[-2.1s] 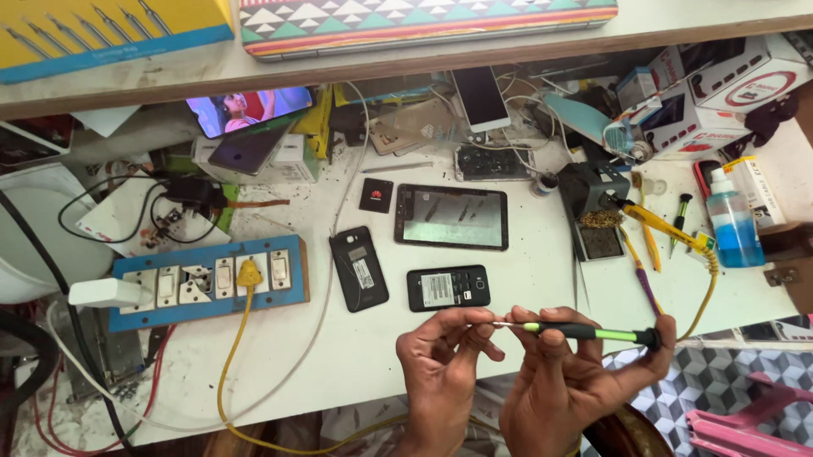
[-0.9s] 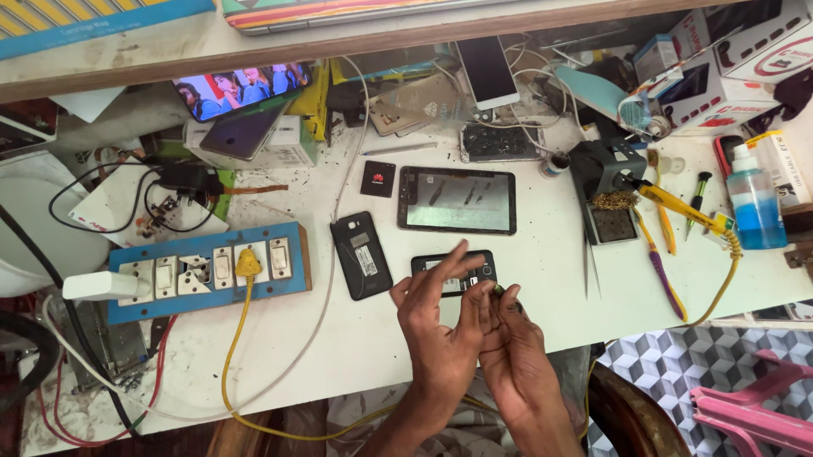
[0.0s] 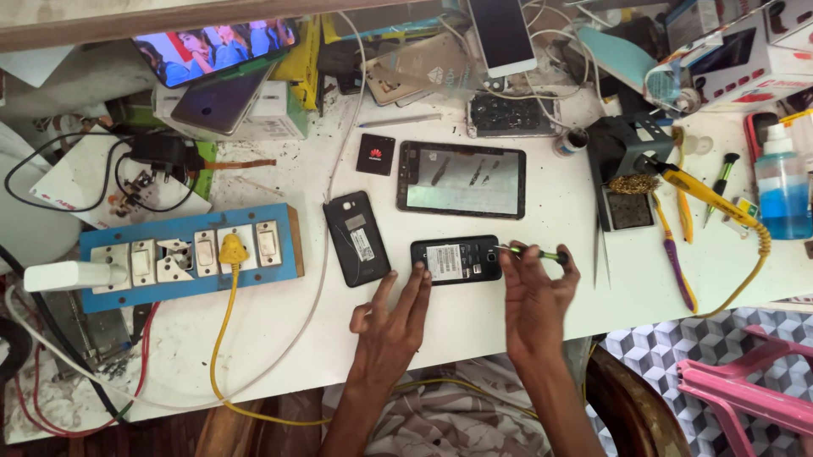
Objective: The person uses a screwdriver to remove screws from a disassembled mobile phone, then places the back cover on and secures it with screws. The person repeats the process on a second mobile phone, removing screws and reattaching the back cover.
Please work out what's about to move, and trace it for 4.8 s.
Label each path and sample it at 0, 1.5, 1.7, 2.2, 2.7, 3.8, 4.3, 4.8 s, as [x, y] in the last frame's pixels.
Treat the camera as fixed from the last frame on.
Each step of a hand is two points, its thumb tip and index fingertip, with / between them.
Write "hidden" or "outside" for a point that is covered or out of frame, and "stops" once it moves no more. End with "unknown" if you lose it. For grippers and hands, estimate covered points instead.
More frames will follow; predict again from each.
green and black precision screwdriver: [533, 253] [496, 234] [489, 237] [480, 232] [469, 232] [477, 229] [472, 226] [509, 231]
small black phone with back cover off: [455, 260] [467, 260] [468, 260] [470, 259] stops
left hand: [403, 306]/[423, 278] [418, 310]/[436, 278] [420, 310]/[438, 278] [424, 307]/[437, 275] [427, 306]/[440, 276] [429, 306]/[441, 275] [431, 303]/[442, 273] [432, 307]/[451, 278]
right hand: [531, 252]/[559, 245] [473, 237]/[537, 214] [467, 239]/[528, 217] [463, 238]/[512, 212] [460, 241]/[495, 211] [463, 234]/[509, 208] [462, 234]/[500, 203] [488, 231]/[553, 215]

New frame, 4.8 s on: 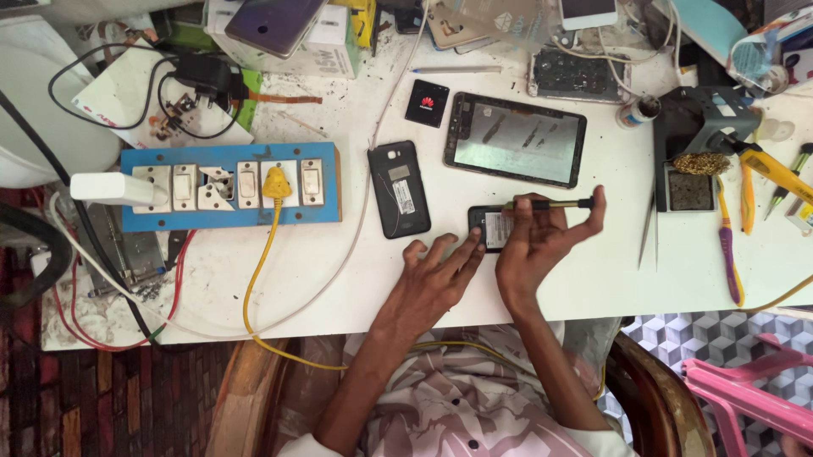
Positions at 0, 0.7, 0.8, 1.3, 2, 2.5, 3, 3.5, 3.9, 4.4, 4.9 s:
green and black precision screwdriver: [549, 204] [576, 225] [569, 223] [561, 223] [609, 234] [537, 253] [528, 260] [519, 266] [505, 252] [542, 250] [533, 273]
left hand: [457, 274]/[480, 247] [466, 189]/[476, 190] [465, 188]/[478, 190] [468, 195]/[473, 192] [486, 211]/[487, 198] [499, 239]/[501, 233] [487, 259]/[477, 258] [458, 262]/[492, 259] [454, 236]/[475, 229] [474, 230]/[474, 230] [496, 264]/[499, 262]
right hand: [527, 202]/[599, 192] [557, 217]/[625, 225] [554, 216]/[621, 224] [554, 217]/[611, 224] [605, 231]/[598, 214] [508, 252]/[504, 247] [490, 260]/[488, 262] [496, 262]/[492, 264] [493, 237]/[471, 235] [540, 242]/[518, 231] [509, 269]/[498, 269]

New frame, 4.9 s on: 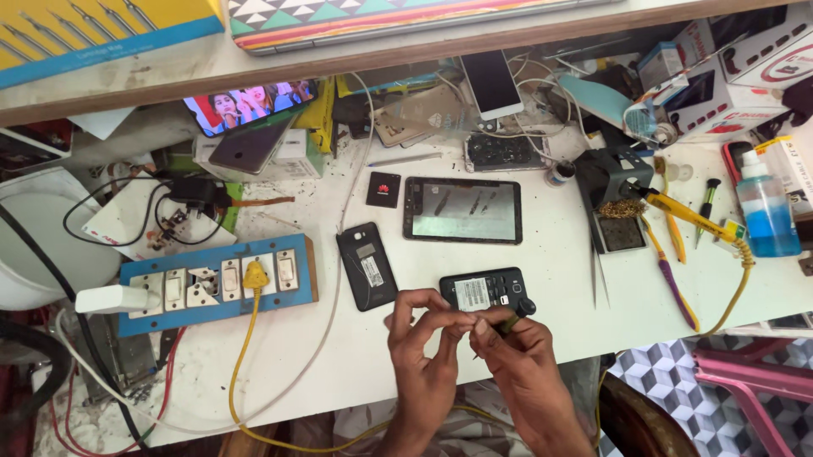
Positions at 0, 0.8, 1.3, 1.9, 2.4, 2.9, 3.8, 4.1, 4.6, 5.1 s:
green and black precision screwdriver: [506, 325] [508, 327] [536, 302] [549, 311] [551, 321] [562, 324] [564, 332] [571, 329] stops
left hand: [466, 321]/[467, 318] [444, 323]/[470, 314] [462, 312]/[458, 309] [478, 324]/[480, 320] [480, 329]/[484, 329] [495, 338]/[492, 337] [491, 340]/[489, 338] [494, 332]/[494, 332] [490, 329]/[490, 328] [483, 319]/[490, 319]
right hand: [482, 325]/[473, 325] [482, 322]/[475, 331] [539, 302]/[522, 280] [533, 311]/[562, 284] [540, 326]/[599, 291] [551, 334]/[621, 307] [549, 342]/[618, 322] [547, 337]/[625, 320] [549, 327]/[639, 317] [560, 328]/[628, 313]

